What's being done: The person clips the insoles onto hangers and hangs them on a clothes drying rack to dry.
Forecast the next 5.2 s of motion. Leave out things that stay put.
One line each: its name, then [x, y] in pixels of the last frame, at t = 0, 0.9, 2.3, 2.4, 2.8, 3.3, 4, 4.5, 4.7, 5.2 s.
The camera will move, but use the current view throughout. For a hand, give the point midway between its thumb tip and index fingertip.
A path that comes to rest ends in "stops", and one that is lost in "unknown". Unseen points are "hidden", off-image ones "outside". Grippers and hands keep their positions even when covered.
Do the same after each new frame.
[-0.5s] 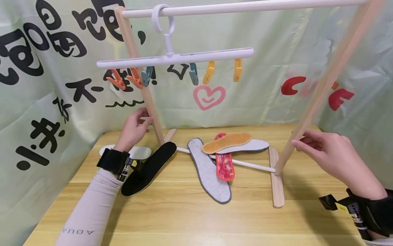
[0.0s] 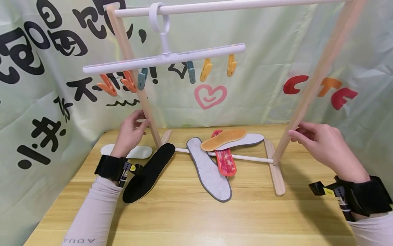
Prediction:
wooden drying rack: [312, 89] [300, 81] stops
left hand: [152, 116] [148, 121] [148, 122] [148, 122] [148, 122] [146, 125] [144, 163] [149, 176] stops
right hand: [293, 133] [286, 122] [286, 125] [287, 125] [287, 130] [276, 133] [229, 144] [199, 150] [187, 151] [169, 160]

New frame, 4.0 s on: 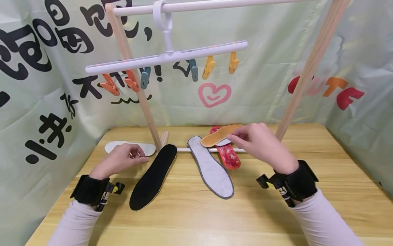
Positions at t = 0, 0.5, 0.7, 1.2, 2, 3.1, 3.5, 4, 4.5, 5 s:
black insole: [155, 176] [156, 176] [156, 176] [155, 176] [152, 181] [150, 182] [150, 181] [152, 179] [156, 172] [161, 157]
left hand: [148, 160] [153, 174] [154, 175] [153, 176] [152, 175] [155, 172] [156, 172] [157, 169] [156, 161] [148, 150]
right hand: [233, 143] [203, 148] [191, 149] [173, 157] [155, 164] [155, 166] [157, 165] [159, 165] [163, 160] [170, 151]

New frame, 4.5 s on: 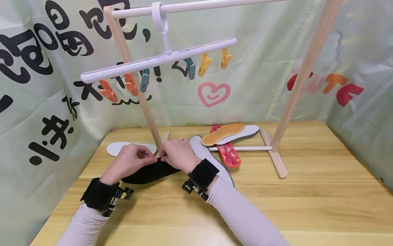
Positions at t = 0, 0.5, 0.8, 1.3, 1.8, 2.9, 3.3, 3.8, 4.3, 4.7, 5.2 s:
black insole: [156, 171] [161, 156] [162, 149] [162, 145] [161, 143] [158, 142] [157, 143] [155, 143] [151, 146] [144, 145] [134, 141]
left hand: [157, 161] [149, 150] [145, 147] [148, 146] [151, 146] [152, 145] [151, 146] [149, 146] [143, 148] [136, 147] [127, 145]
right hand: [163, 159] [170, 151] [174, 146] [175, 144] [174, 145] [172, 147] [170, 147] [168, 147] [164, 147] [155, 136] [135, 116]

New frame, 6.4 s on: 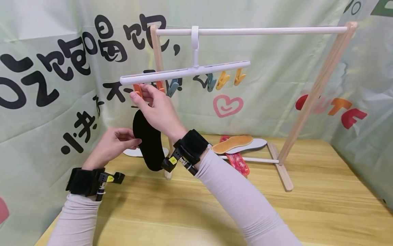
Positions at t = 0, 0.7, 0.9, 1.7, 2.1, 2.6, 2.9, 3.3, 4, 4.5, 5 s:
black insole: [149, 141] [150, 139] [151, 140] [153, 141] [153, 139] [153, 137] [154, 137] [154, 137] [156, 138] [156, 137] [158, 135]
left hand: [142, 142] [143, 141] [144, 141] [146, 142] [145, 141] [147, 140] [147, 139] [147, 139] [149, 139] [150, 140] [152, 141]
right hand: [135, 91] [137, 91] [138, 90] [141, 91] [142, 93] [143, 94] [143, 94] [143, 94] [147, 97] [153, 110] [170, 122]

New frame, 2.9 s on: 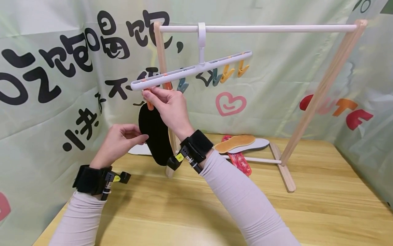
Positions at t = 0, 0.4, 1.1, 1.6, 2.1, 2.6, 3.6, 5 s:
black insole: [156, 135] [156, 135] [158, 136] [159, 136] [160, 133] [161, 131] [163, 128] [163, 128]
left hand: [149, 138] [149, 138] [151, 138] [152, 139] [154, 140] [155, 142] [160, 149] [153, 150]
right hand: [145, 92] [146, 91] [149, 95] [155, 108] [172, 121] [182, 129] [185, 138] [186, 147]

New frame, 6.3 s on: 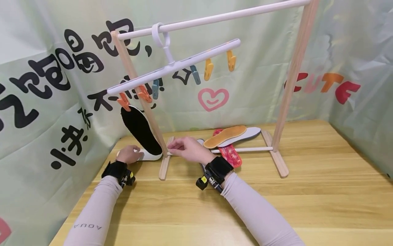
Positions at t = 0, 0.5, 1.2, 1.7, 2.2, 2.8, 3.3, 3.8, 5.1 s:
small white insole: [144, 156] [144, 156] [140, 162] [138, 162] [138, 161] [137, 162] [136, 163] [134, 161] [129, 156]
left hand: [143, 152] [144, 151] [141, 154] [129, 158] [129, 161] [126, 162] [124, 162] [119, 164] [113, 155]

